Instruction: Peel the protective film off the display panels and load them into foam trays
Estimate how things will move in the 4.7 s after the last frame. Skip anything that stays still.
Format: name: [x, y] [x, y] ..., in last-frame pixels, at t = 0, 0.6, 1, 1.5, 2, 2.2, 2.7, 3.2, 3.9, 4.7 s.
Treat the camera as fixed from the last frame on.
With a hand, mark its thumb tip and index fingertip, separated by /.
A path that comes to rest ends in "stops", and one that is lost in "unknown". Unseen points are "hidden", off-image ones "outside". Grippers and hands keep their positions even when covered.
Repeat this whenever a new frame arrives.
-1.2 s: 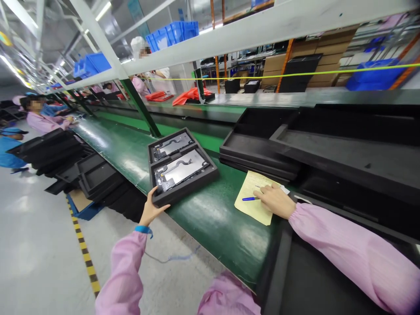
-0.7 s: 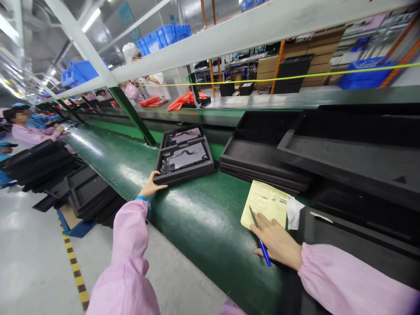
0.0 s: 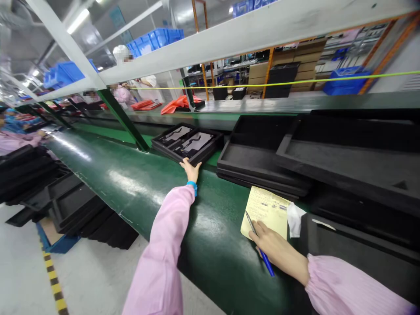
black foam tray with two display panels: [184, 153] [189, 146] stops
yellow handwritten paper: [266, 213] [253, 223] outside [357, 302] [357, 294] [357, 295] [360, 297] [370, 309] [366, 295] [368, 297]
blue-capped pen: [260, 244] [264, 264] outside outside outside outside outside outside outside outside
right hand: [265, 242]/[253, 238] [256, 257]/[256, 253] outside outside [377, 304]/outside [379, 306]/outside [379, 297]/outside outside/[391, 291] outside outside

